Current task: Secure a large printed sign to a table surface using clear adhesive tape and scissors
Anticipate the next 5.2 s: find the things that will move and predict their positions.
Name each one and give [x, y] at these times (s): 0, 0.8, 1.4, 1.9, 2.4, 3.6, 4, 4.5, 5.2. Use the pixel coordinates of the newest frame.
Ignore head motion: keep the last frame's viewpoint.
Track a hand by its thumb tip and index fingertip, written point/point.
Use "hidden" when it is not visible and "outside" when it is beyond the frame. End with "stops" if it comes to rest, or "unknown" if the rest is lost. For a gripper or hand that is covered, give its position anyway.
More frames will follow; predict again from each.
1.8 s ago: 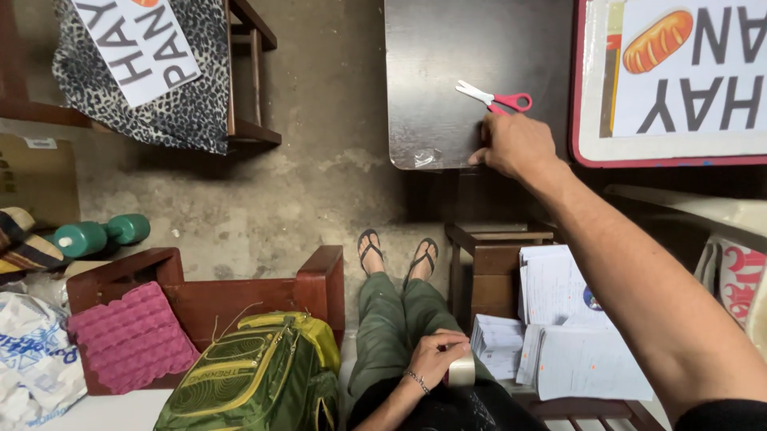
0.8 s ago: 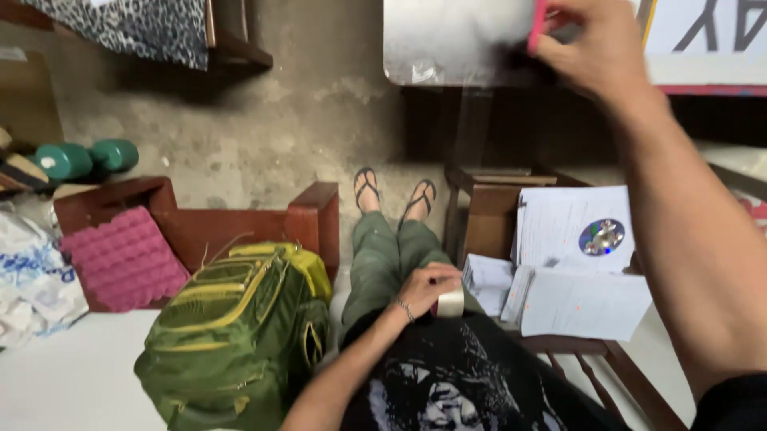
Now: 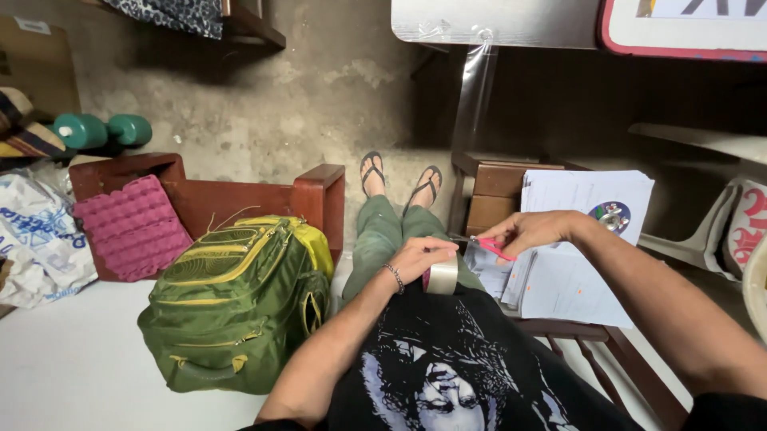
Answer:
red-handled scissors: [484, 244] [483, 243] [488, 243] [483, 241] [482, 240] outside stops
roll of clear tape: [441, 275] [439, 276] [449, 277] [450, 275] [450, 274] [413, 236] [422, 223] [410, 186] outside
left hand: [455, 254]/[456, 246] [454, 253]/[456, 246] [463, 254]/[464, 246] [464, 252]/[465, 246] [463, 249]/[464, 247] [416, 205]/[426, 203] [435, 167]/[435, 197] [436, 136]/[447, 90] outside
right hand: [501, 265]/[480, 247] [503, 266]/[479, 251] [509, 264]/[483, 248] [501, 265]/[475, 249] [499, 263]/[474, 251] [464, 67]/[476, 15] [427, 193]/[432, 152] [428, 144]/[446, 103] outside

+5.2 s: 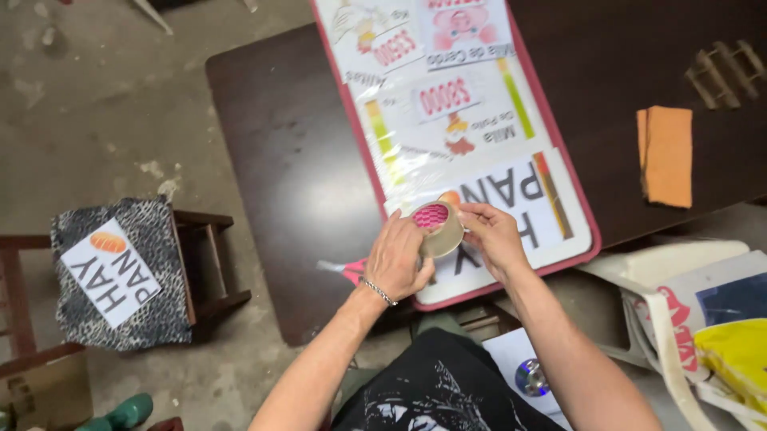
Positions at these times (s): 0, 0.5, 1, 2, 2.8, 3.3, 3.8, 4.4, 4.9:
red-handled scissors: [346, 269] [346, 269] [346, 269] [346, 269] [346, 269] [346, 269] [346, 269] [353, 273] [446, 417]
roll of clear tape: [436, 229] [412, 168] [377, 260] outside outside outside outside stops
left hand: [430, 257]/[425, 238] [412, 184]/[411, 158] [408, 200]/[387, 158] outside outside outside outside outside outside
right hand: [458, 214]/[458, 208] [546, 131]/[545, 127] [538, 131]/[537, 128] outside [394, 315]/[394, 319] [381, 313]/[387, 315] [382, 314]/[388, 308] [372, 273]/[362, 262] [455, 429]/[448, 415]

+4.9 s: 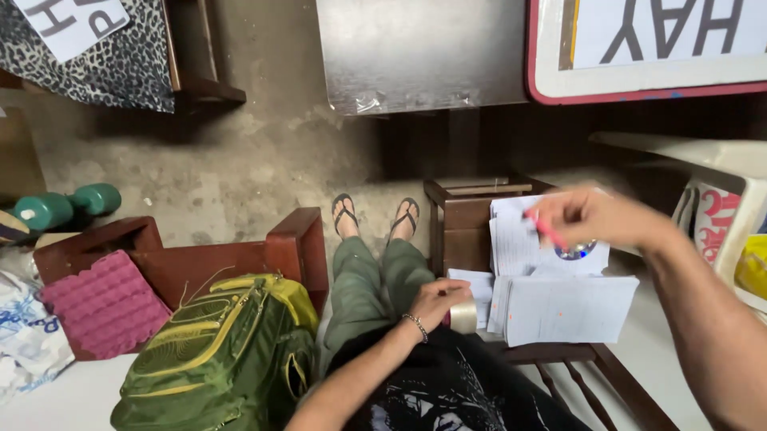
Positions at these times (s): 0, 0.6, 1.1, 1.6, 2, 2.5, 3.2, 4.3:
red-handled scissors: [543, 227] [503, 284] [492, 283] [485, 281] [487, 283] [503, 293] [442, 24] outside
roll of clear tape: [460, 315] [460, 318] [461, 317] [458, 316] [459, 316] [454, 336] [378, 293] [343, 118]
left hand: [469, 294]/[469, 288] [470, 300]/[467, 286] [473, 299]/[468, 286] [472, 298]/[466, 284] [469, 297]/[464, 284] [462, 307]/[466, 305] [369, 264]/[379, 252] [355, 102]/[377, 101]
right hand: [544, 245]/[537, 230] [520, 310]/[503, 295] [509, 307]/[489, 292] [506, 303]/[485, 289] [505, 303]/[483, 290] [516, 311]/[500, 300] [459, 40]/[474, 42] [348, 128]/[346, 101]

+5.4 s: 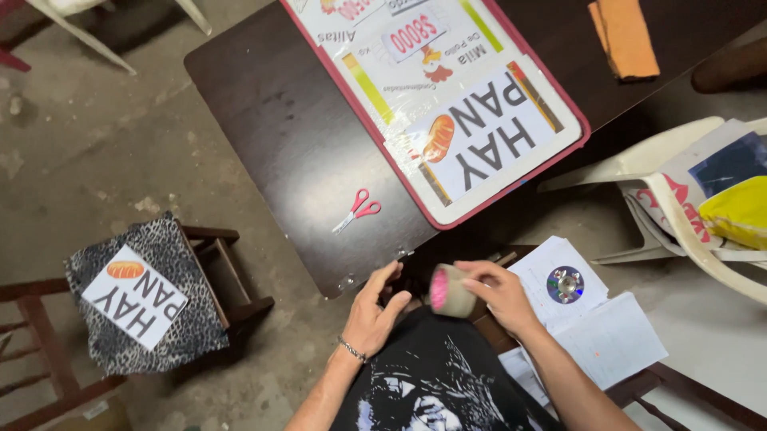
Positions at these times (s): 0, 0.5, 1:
roll of clear tape: [452, 291] [527, 373] [521, 402]
left hand: [406, 294]/[398, 262] [393, 195]/[387, 176] [461, 232]/[447, 185]
right hand: [464, 284]/[467, 283] [552, 370]/[551, 377] [550, 420]/[546, 422]

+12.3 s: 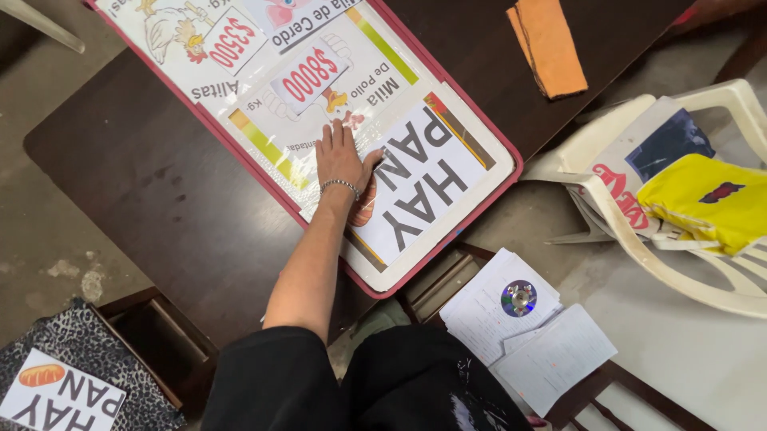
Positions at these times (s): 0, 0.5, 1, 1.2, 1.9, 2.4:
roll of clear tape: hidden hidden hidden [544, 372] outside outside
left hand: [382, 151]/[347, 128] [304, 94]/[275, 100] [486, 338]/[482, 335] [524, 403]/[518, 353] outside outside

